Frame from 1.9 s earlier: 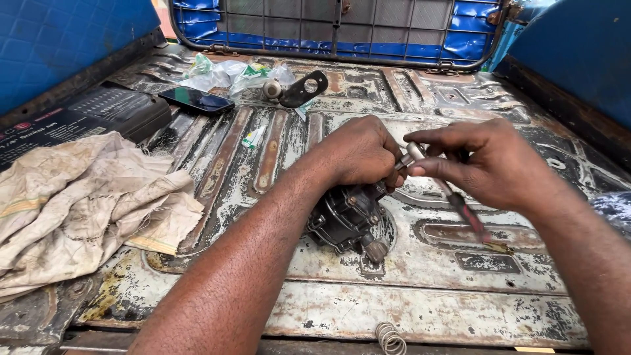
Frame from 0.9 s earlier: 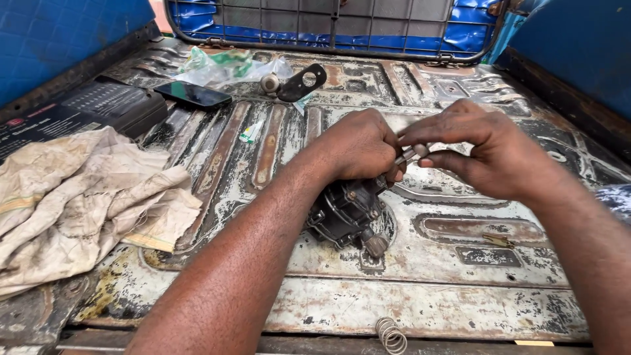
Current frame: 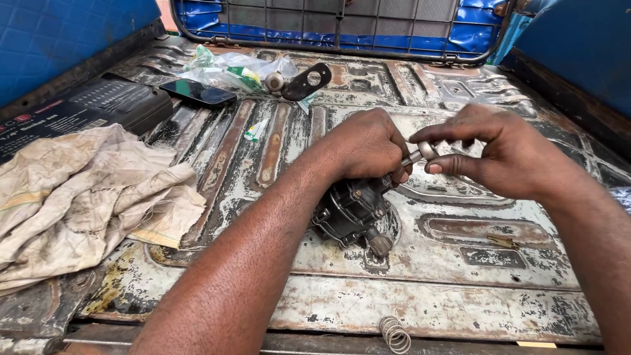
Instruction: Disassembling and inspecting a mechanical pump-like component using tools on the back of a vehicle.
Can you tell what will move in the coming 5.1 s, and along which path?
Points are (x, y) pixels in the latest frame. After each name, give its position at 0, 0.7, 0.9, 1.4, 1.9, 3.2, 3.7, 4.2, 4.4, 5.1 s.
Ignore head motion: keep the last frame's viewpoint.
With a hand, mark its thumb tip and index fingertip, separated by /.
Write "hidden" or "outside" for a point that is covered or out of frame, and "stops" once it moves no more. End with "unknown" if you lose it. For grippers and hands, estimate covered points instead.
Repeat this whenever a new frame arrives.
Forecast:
black round pump body: (352, 209) (351, 208) (353, 209) (351, 210) (353, 211) (354, 211) (353, 214) (354, 222) (353, 225) (349, 228)
ratchet wrench with socket: (426, 151) (431, 154) (424, 147) (433, 160) (422, 145) (426, 146) (422, 145) (444, 166) (444, 175) (441, 178)
left hand: (399, 179)/(404, 170) (397, 171)/(403, 172) (401, 180)/(400, 170) (399, 174)/(401, 172) (402, 181)/(399, 170) (402, 177)/(403, 168) (406, 178)/(405, 168) (426, 208)/(418, 181) (422, 220)/(411, 190) (415, 223)/(399, 195)
right hand: (432, 174)/(414, 148) (428, 161)/(428, 157) (425, 167)/(401, 137) (426, 163)/(437, 163) (427, 170)/(404, 135) (421, 163)/(413, 139) (419, 156)/(423, 147) (449, 185)/(434, 157) (447, 194)/(425, 164) (433, 185)/(429, 171)

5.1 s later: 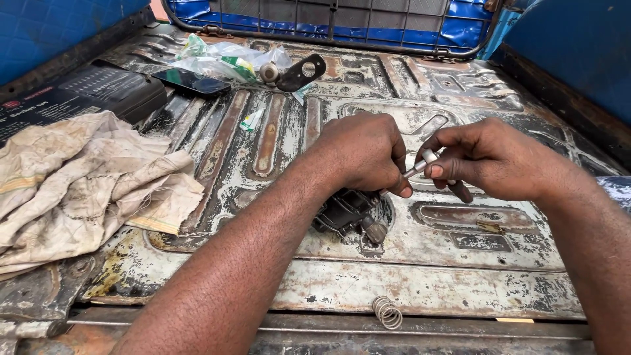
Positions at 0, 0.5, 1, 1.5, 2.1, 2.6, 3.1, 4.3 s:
black round pump body: (346, 210) (349, 197) (348, 190) (343, 187) (392, 135) (395, 149) (369, 133) (387, 197)
ratchet wrench with socket: (434, 163) (512, 106) (541, 151) (561, 150) stops
left hand: (408, 204)/(394, 178) (414, 140)/(389, 136) (361, 115)/(338, 110) (341, 115)/(326, 124) (355, 74)/(358, 95) (410, 132)/(398, 105) (374, 100)/(350, 102) (411, 139)/(395, 133)
right hand: (426, 169)/(422, 157) (506, 122)/(510, 109) (521, 162)/(542, 143) (370, 228)/(370, 117) (442, 118)/(411, 121) (445, 107)/(394, 137) (429, 140)/(414, 137) (409, 134)/(398, 114)

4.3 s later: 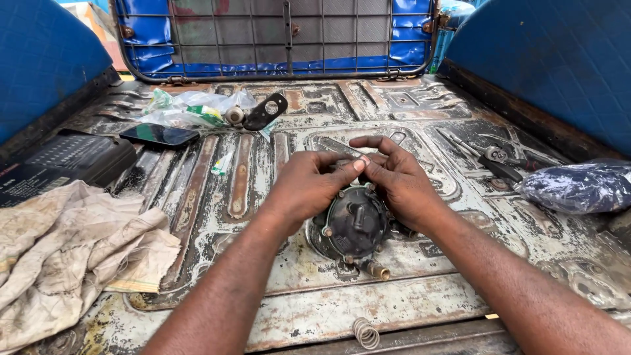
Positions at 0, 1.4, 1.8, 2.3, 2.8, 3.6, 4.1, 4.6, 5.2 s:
black round pump body: (353, 223) (358, 226) (358, 230) (330, 230) (322, 228) stops
metal valve with black bracket: (251, 115) (251, 115) (251, 115) (251, 115) (251, 115) (263, 56) (276, 117) (278, 103) (425, 66)
left hand: (363, 168)/(353, 162) (362, 177)/(345, 169) (365, 177)/(350, 193) (344, 176)/(332, 168) (328, 146)/(322, 167) (268, 97)/(234, 116) (294, 129)/(260, 104) (279, 130)/(280, 105) (337, 148)/(299, 134)
right hand: (363, 162)/(352, 145) (373, 182)/(365, 161) (372, 178)/(377, 173) (366, 172)/(373, 167) (287, 104)/(297, 76) (290, 63)/(301, 61) (322, 160)/(292, 152) (316, 120)/(332, 64) (412, 70)/(449, 16)

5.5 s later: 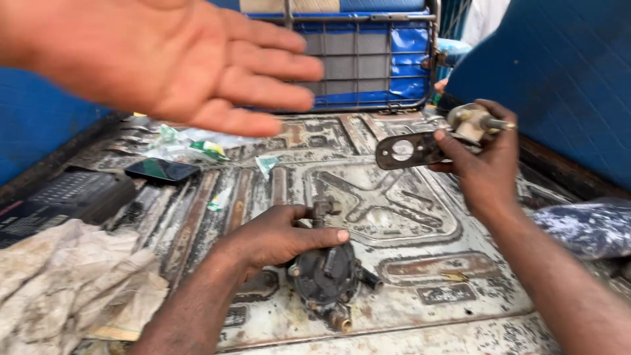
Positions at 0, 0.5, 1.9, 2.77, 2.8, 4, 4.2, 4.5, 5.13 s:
black round pump body: (324, 268) (330, 266) (297, 241) (304, 230) (303, 230) (311, 235) (304, 235) (308, 246) (304, 246)
metal valve with black bracket: (452, 136) (424, 156) (394, 167) (385, 171) (385, 171) (390, 170) (390, 169) (384, 178) (373, 206)
left hand: (342, 236)/(319, 227) (348, 241)/(330, 223) (288, 292)/(327, 182) (319, 271)/(311, 160) (319, 271)/(312, 160) (341, 270)/(310, 188) (332, 256)/(305, 175) (341, 230)/(301, 165) (334, 220)/(312, 200)
right hand: (441, 135)/(479, 102) (424, 155)/(441, 137) (410, 155)/(410, 136) (399, 167)/(399, 139) (397, 169)/(399, 140) (385, 186)/(407, 138) (387, 187)/(407, 138) (379, 201)/(395, 145) (369, 250)/(367, 180)

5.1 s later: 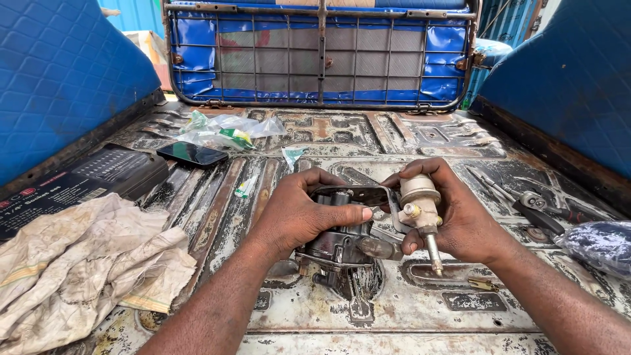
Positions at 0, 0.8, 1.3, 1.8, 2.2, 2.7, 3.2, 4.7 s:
black round pump body: (337, 239) (325, 229) (326, 238) (337, 249) (340, 251) (347, 256) stops
metal valve with black bracket: (406, 205) (395, 218) (398, 216) (399, 208) (398, 208) (405, 213) (406, 188) (402, 208)
left hand: (367, 216)/(344, 194) (345, 193)/(343, 182) (346, 193)/(338, 186) (337, 173)/(323, 203) (365, 197)/(364, 212) (365, 209)/(363, 209) (364, 201)/(364, 207) (375, 214)/(369, 207)
right hand: (399, 248)/(401, 178) (377, 257)/(382, 203) (381, 258)/(384, 195) (384, 244)/(387, 189) (386, 241)/(384, 187) (396, 245)/(392, 191) (396, 216)/(406, 176) (393, 240)/(390, 182)

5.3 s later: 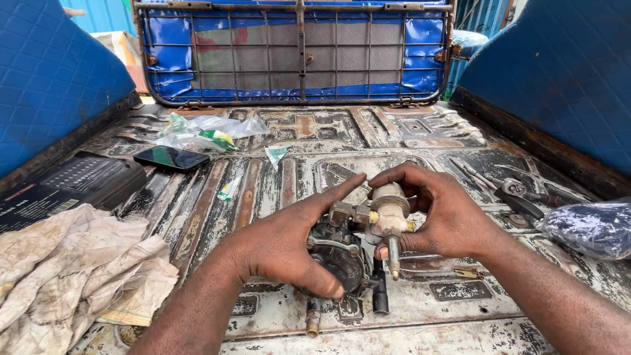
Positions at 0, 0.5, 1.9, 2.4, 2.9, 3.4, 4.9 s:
black round pump body: (335, 256) (338, 262) (343, 216) (376, 267) (365, 272) (365, 272) (344, 283)
metal valve with black bracket: (387, 210) (390, 211) (397, 199) (423, 169) (431, 163) (429, 165) (421, 267)
left hand: (335, 301)/(356, 177) (366, 296)/(349, 170) (352, 256)/(359, 203) (360, 298)/(391, 252) (391, 302)/(387, 216) (400, 303)/(388, 210) (342, 233)/(354, 231)
right hand: (379, 250)/(375, 186) (384, 259)/(371, 187) (381, 240)/(377, 173) (401, 198)/(421, 151) (413, 184)/(427, 140) (415, 187)/(426, 142) (407, 299)/(425, 267)

